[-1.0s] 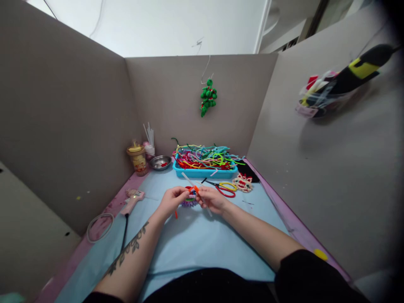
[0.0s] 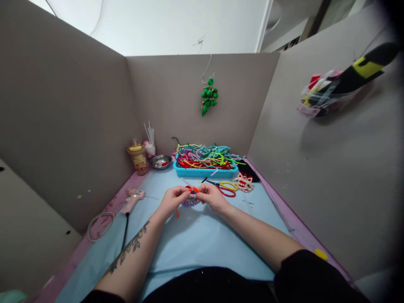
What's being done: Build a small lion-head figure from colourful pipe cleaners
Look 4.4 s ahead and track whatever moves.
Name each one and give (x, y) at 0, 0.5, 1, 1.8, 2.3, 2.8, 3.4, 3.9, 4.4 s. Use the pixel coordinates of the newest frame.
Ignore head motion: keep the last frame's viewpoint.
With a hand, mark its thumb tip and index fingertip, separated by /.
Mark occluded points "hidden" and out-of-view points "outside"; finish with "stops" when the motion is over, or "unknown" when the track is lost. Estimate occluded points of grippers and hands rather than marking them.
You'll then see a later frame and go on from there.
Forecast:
translucent white stick: (197, 191) (197, 191) (196, 194) (201, 200) (199, 194) (197, 191) (197, 191) (197, 194) (194, 198)
right hand: (195, 194)/(198, 194) (201, 193)/(205, 197) (197, 196)/(199, 197) (199, 197)/(198, 201) (200, 192)/(200, 195) (197, 193)/(200, 195) (198, 194)/(202, 194) (198, 196)/(202, 197) (192, 197)/(194, 203)

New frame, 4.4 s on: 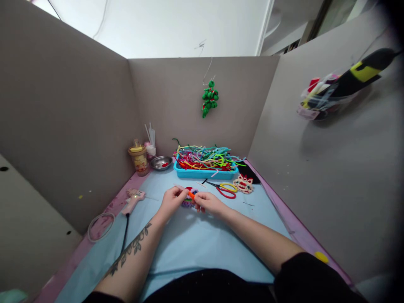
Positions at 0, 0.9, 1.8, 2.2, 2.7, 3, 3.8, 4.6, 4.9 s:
translucent white stick: (194, 199) (199, 197) (197, 192) (197, 192) (197, 193) (196, 196) (198, 202) (199, 198) (198, 198)
right hand: (192, 198)/(194, 204) (198, 195)/(199, 201) (197, 194)/(201, 195) (199, 195)/(203, 196) (198, 196)/(201, 197) (194, 199)/(198, 199) (197, 201)/(197, 206) (198, 198)/(200, 199) (198, 199)/(201, 199)

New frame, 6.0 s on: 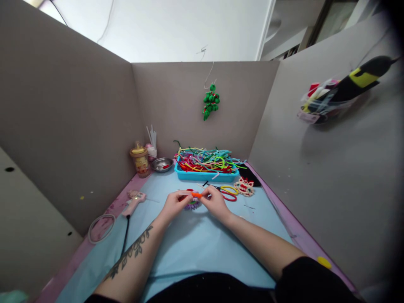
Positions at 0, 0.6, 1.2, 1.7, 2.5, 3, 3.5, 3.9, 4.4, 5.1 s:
orange pipe cleaner: (197, 195) (197, 198) (195, 197) (198, 202) (199, 203) (200, 197) (198, 195) stops
translucent white stick: (198, 195) (198, 198) (197, 199) (199, 203) (208, 213) (206, 205) (205, 203) (201, 197) (200, 196) (200, 194)
right hand: (200, 197)/(203, 199) (203, 200)/(203, 203) (198, 202)/(200, 202) (196, 197)/(195, 204) (200, 202)/(198, 207) (200, 196)/(201, 200) stops

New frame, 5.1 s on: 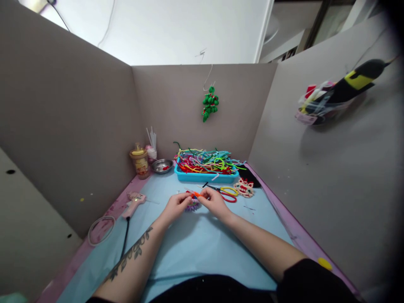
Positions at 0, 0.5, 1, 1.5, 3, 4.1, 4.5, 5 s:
translucent white stick: (200, 195) (200, 196) (201, 196) (199, 199) (197, 199) (199, 205) (196, 202) (197, 199)
left hand: (193, 198)/(196, 197) (195, 201)/(199, 202) (197, 202)/(201, 204) (196, 200)/(195, 196) (193, 197)/(195, 199) (191, 197)/(185, 186) stops
right hand: (199, 197)/(201, 199) (199, 198)/(203, 200) (204, 197)/(205, 201) (197, 202)/(199, 204) (195, 202)/(194, 199) (197, 203)/(199, 211) (194, 204)/(199, 207) (194, 202)/(201, 206)

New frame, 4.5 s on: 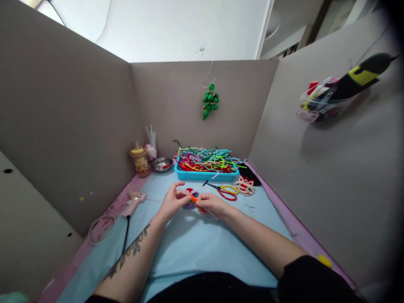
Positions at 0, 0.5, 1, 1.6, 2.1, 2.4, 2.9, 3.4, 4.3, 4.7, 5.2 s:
left hand: (192, 196)/(185, 186) (193, 194)/(183, 186) (193, 195)/(183, 187) (193, 196)/(182, 190) (193, 196)/(183, 189) (196, 200)/(190, 189) (193, 197)/(195, 198) (195, 199)/(196, 199) (194, 198)/(194, 198) (192, 194)/(192, 195) (194, 196)/(195, 194)
right hand: (195, 203)/(199, 205) (195, 200)/(201, 204) (199, 199)/(202, 204) (200, 199)/(201, 204) (194, 201)/(194, 203) (196, 196)/(199, 204) (197, 198)/(201, 199) (199, 197)/(204, 199) stops

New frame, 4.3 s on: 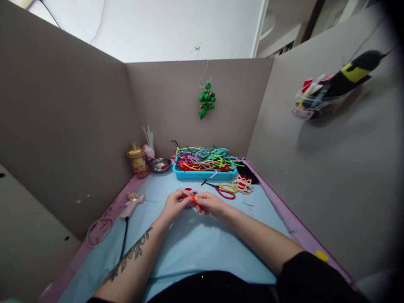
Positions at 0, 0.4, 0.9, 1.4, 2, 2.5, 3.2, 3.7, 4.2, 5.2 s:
translucent white stick: (196, 202) (197, 199) (197, 194) (198, 193) (199, 194) (198, 198) (197, 199) (197, 202) (197, 196) (199, 194)
left hand: (193, 198)/(192, 198) (190, 194)/(191, 194) (192, 196)/(193, 194) (195, 198)/(196, 197) (195, 198)/(196, 196) (194, 198)/(187, 187) (195, 199)/(187, 188) (193, 199)/(186, 187) (193, 197)/(195, 196) (195, 200)/(197, 198)
right hand: (193, 197)/(195, 205) (195, 197)/(196, 202) (196, 195)/(200, 198) (196, 196)/(201, 198) (200, 196)/(202, 198) (195, 199)/(199, 201) (194, 201)/(199, 203) (193, 197)/(195, 206) (196, 193)/(197, 199) (200, 195)/(201, 199)

